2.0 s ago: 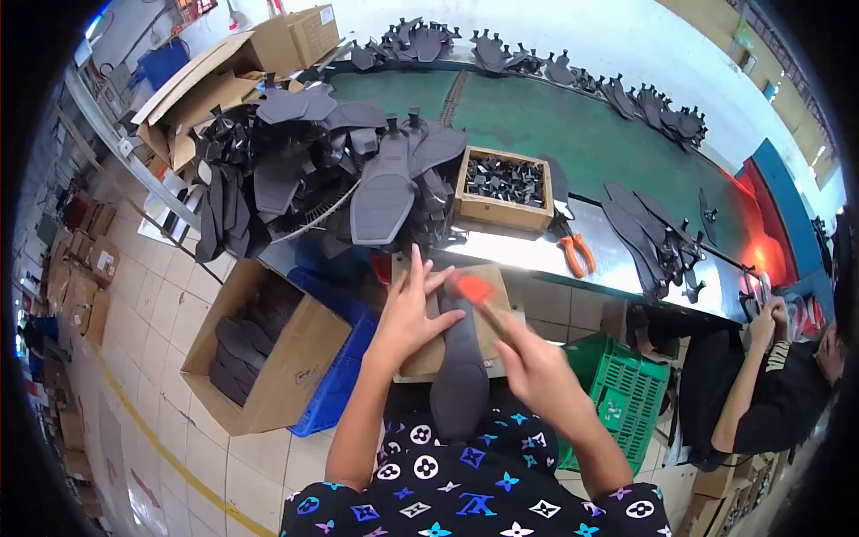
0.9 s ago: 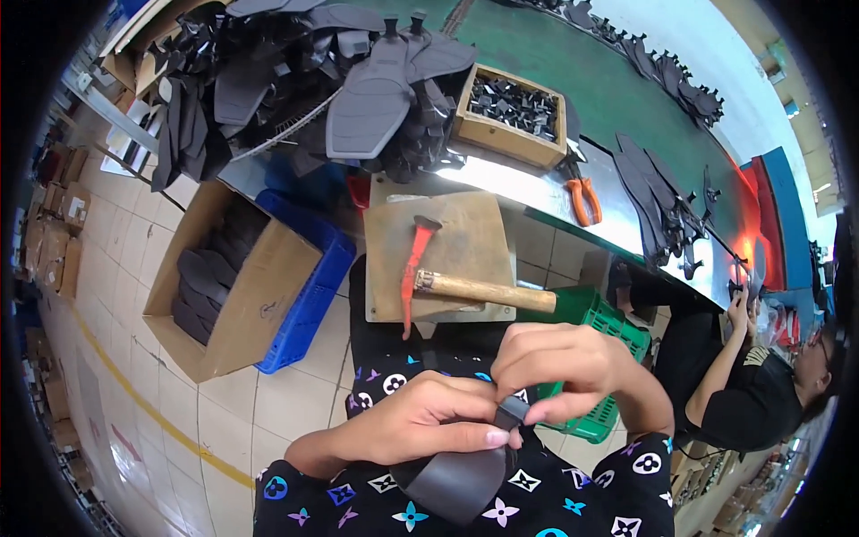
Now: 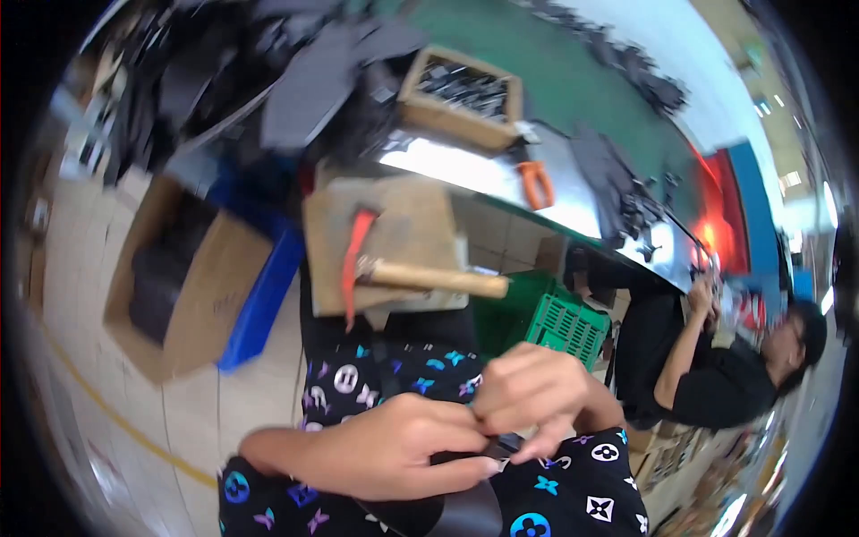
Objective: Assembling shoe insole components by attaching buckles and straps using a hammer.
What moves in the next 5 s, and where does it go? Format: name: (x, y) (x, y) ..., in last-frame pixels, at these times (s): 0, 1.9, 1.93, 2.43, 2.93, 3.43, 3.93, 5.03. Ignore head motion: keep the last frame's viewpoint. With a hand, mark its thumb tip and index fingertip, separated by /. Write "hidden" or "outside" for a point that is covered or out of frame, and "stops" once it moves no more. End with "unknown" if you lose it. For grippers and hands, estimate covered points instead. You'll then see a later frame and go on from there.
red-headed hammer with wooden handle: (400, 274) (400, 274) (400, 274) (400, 274) (400, 274) (400, 274) (400, 274) (549, 302)
dark heeled shoe sole: (463, 507) (405, 29) (376, 19) (319, 29) stops
dark heeled shoe sole: hidden (618, 168) (618, 168) (601, 163) (588, 159) (478, 215) (448, 113) (388, 285)
left hand: (480, 476)/(480, 459) (377, 26)/(346, 12) (345, 32)/(322, 10) (365, 68)/(358, 5) (493, 148)/(499, 72) (480, 153)/(485, 143) (414, 124)/(416, 104) (448, 104)/(441, 96)
right hand: (512, 467)/(485, 430) (620, 204)/(628, 202) (618, 196)/(625, 195) (602, 188)/(618, 180) (633, 193)/(644, 180) (517, 201)/(508, 194) (455, 229)/(447, 170) (528, 296)/(521, 302)

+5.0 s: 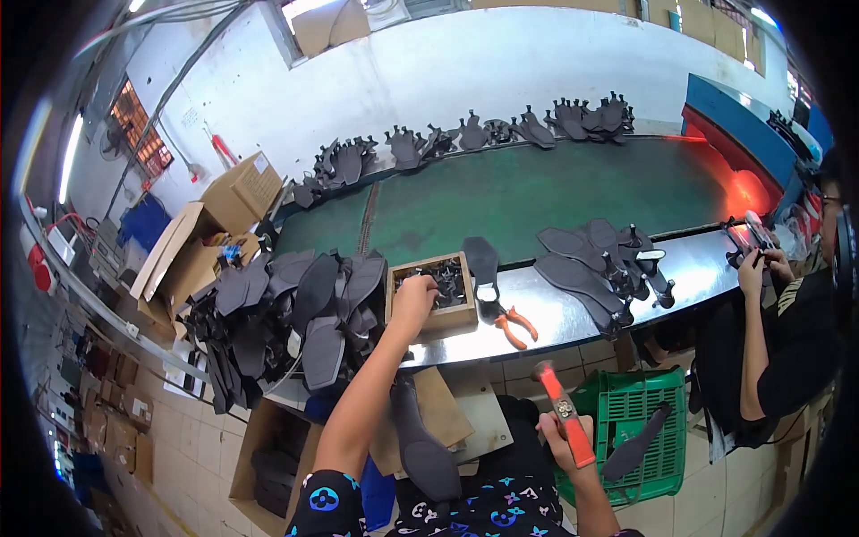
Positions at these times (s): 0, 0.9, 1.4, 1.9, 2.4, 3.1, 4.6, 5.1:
red-headed hammer with wooden handle: (565, 413) (427, 363) (391, 402) (405, 397) (394, 427) (413, 431) (440, 439) (587, 435)
dark heeled shoe sole: (423, 446) (431, 453) (439, 463) (441, 457) (441, 456) (450, 532) (327, 338) (327, 338)
dark heeled shoe sole: (483, 267) (483, 267) (483, 267) (483, 267) (483, 267) (483, 267) (385, 394) (414, 464)
small black heel tip: hidden (409, 387) (408, 394) (407, 400) (404, 400) (426, 480) hidden hidden
left hand: (437, 291)/(430, 288) (412, 395)/(406, 381) (410, 413)/(402, 398) (410, 409)/(407, 394) (419, 426)/(367, 374) (426, 498)/(429, 502) (391, 398)/(362, 349) (403, 405)/(380, 381)
right hand: (541, 417)/(541, 423) (422, 396)/(422, 379) (412, 411)/(405, 395) (423, 432)/(418, 403) (434, 448)/(420, 420) (440, 435)/(422, 417) (425, 364)/(418, 295) (580, 455)/(584, 452)

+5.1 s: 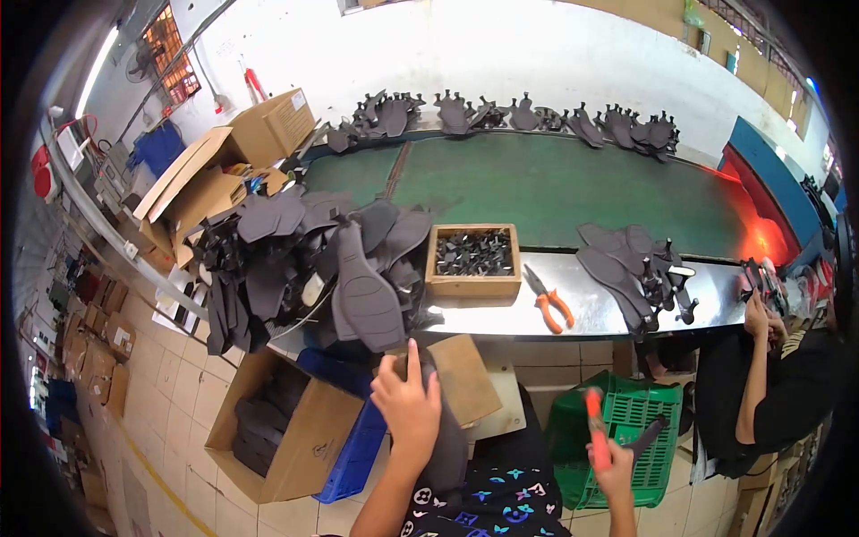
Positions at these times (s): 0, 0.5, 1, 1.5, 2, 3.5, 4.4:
red-headed hammer with wooden handle: (597, 432) (588, 410) (635, 372) (555, 403) (535, 386) (434, 358) (445, 357)
dark heeled shoe sole: (443, 440) (475, 438) (475, 438) (475, 438) (475, 438) (448, 442) (451, 438)
small black heel tip: hidden hidden (527, 348) (463, 438) (461, 433) hidden (440, 362)
left hand: (430, 374)/(413, 343) (455, 253)/(453, 250) (517, 344)/(514, 339) (455, 441)/(457, 433) (449, 434)/(445, 430) (444, 376)/(437, 362) (441, 371)/(437, 358)
right hand: (590, 450)/(593, 448) (566, 426)/(563, 426) (579, 394)/(576, 372) (477, 460)/(475, 431) (474, 439)/(473, 421) (451, 374)/(444, 359) (454, 380)/(452, 355)

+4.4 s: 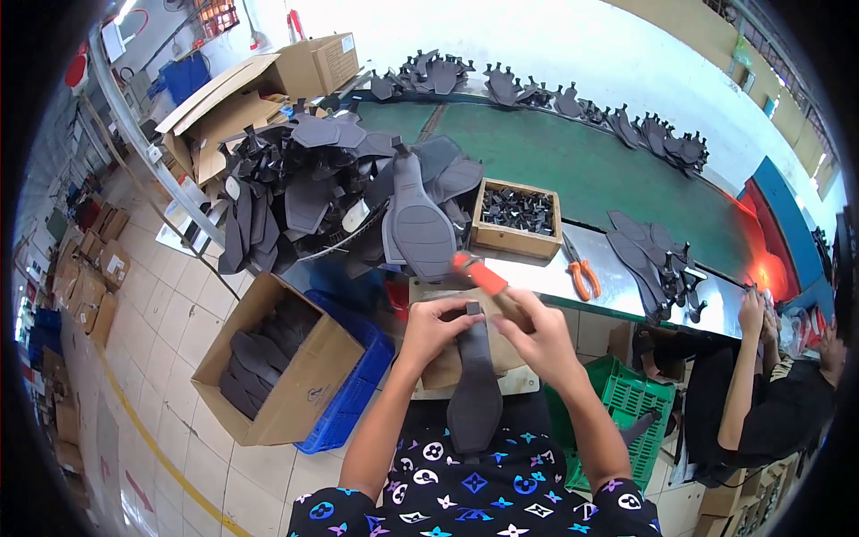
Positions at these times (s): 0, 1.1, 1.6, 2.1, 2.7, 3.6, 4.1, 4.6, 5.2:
red-headed hammer with wooden handle: (497, 293) (561, 319) (502, 341) (502, 341) (502, 341) (502, 341) (551, 391) (631, 393) (642, 333)
dark heeled shoe sole: (475, 387) (472, 394) (503, 480) (526, 485) (507, 391) (394, 175) stops
dark heeled shoe sole: hidden hidden hidden hidden hidden (598, 224) (468, 332) (472, 357) (472, 357)
small black heel tip: (474, 307) hidden (522, 415) hidden hidden hidden hidden hidden hidden
left hand: (474, 316)/(471, 303) (466, 341)/(461, 313) (521, 438)/(526, 443) (541, 449)/(549, 447) (550, 373)/(555, 353) (500, 274)/(505, 201) (468, 338)/(448, 310) (516, 219)/(515, 213) (546, 219)/(546, 217)
right hand: (498, 320)/(500, 295) (556, 356)/(559, 315) (518, 392)/(498, 379) (566, 423)/(532, 425) (612, 336)/(612, 315) (615, 259)/(601, 255) (575, 411)/(580, 395) (603, 400)/(593, 405) (606, 341)/(597, 336)

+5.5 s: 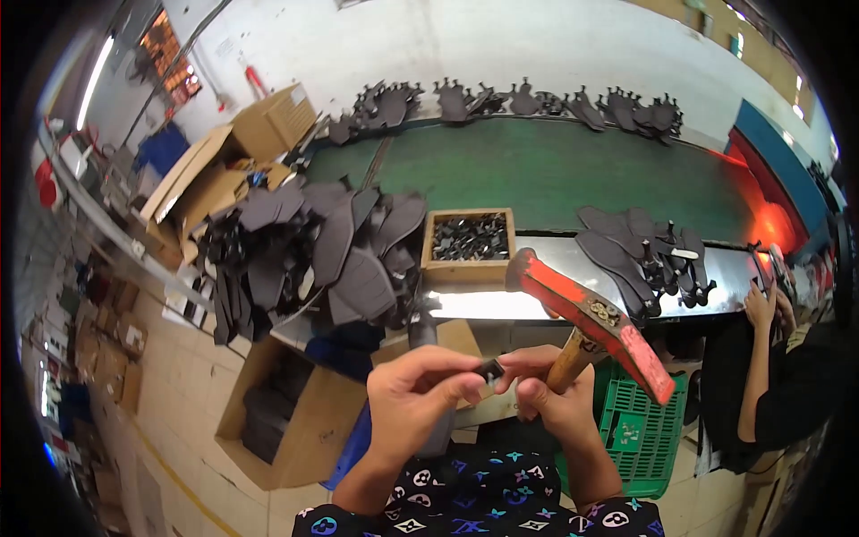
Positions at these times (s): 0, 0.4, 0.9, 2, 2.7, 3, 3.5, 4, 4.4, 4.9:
red-headed hammer with wooden handle: (585, 333) (526, 335) (466, 289) (450, 362) (470, 349) (444, 371) (447, 391) stops
dark heeled shoe sole: (432, 409) (432, 409) (437, 395) (454, 422) (458, 415) (452, 497) outside (346, 288) (332, 205) (335, 231)
dark heeled shoe sole: hidden hidden hidden hidden hidden hidden hidden (621, 237) (625, 236) (398, 357)
small black heel tip: (490, 371) (466, 390) (437, 321) hidden hidden (448, 436) (477, 493) hidden hidden hidden
left hand: (472, 375)/(472, 359) (429, 376)/(415, 350) (439, 329)/(436, 315) (440, 363)/(438, 346) (442, 372)/(433, 342) (448, 452)/(452, 455) (467, 514)/(481, 511) (334, 259)/(335, 240) (341, 216)/(329, 202) (382, 367)/(368, 361)
right hand: (519, 385)/(507, 359) (471, 399)/(468, 387) (450, 334)/(450, 327) (467, 395)/(463, 362) (472, 385)/(464, 359) (478, 390)/(461, 362) (480, 506)/(463, 485) (657, 295)/(653, 292) (645, 258)/(656, 252) (451, 354)/(412, 353)

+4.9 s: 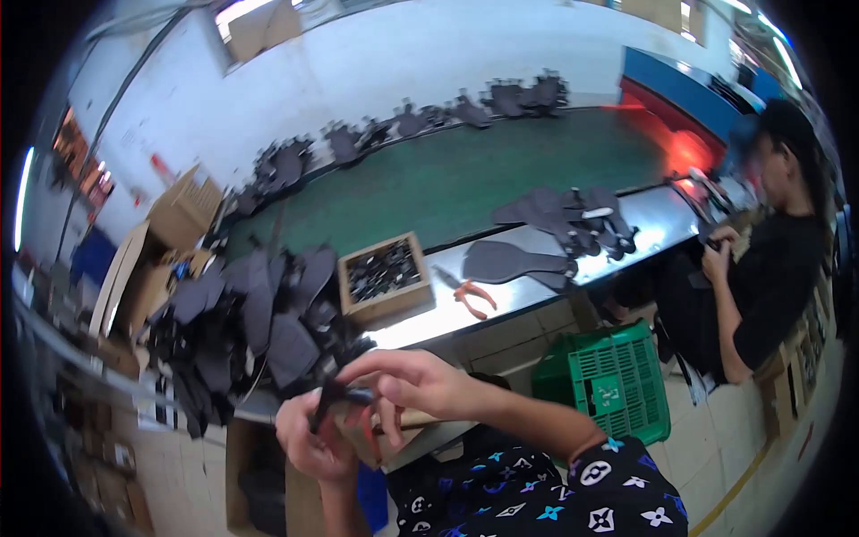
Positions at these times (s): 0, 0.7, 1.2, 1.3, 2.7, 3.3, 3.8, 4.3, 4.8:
red-headed hammer with wooden handle: (396, 424) (596, 408) (552, 368) (541, 352) (358, 391) (372, 370) (415, 399) (377, 391) (361, 436)
dark heeled shoe sole: (336, 403) (409, 453) (389, 434) (389, 434) (420, 443) (418, 439) (421, 445) (423, 443) (457, 528)
small black heel tip: hidden hidden hidden (381, 268) hidden (367, 390) (365, 394) (370, 396) (423, 480)
left hand: (326, 416)/(310, 414) (376, 362)/(369, 342) (388, 268)/(387, 269) (388, 273)/(392, 272) (371, 401)/(360, 391) (369, 400)/(362, 385) (376, 408)/(338, 374) (381, 412)/(359, 383) (424, 503)/(439, 501)
right hand: (371, 387)/(344, 395) (565, 412)/(572, 394) (525, 380)/(520, 378) (510, 368)/(505, 361) (376, 391)/(361, 382) (392, 406)/(387, 382) (412, 435)/(392, 395) (408, 411)/(395, 387) (419, 452)/(393, 435)

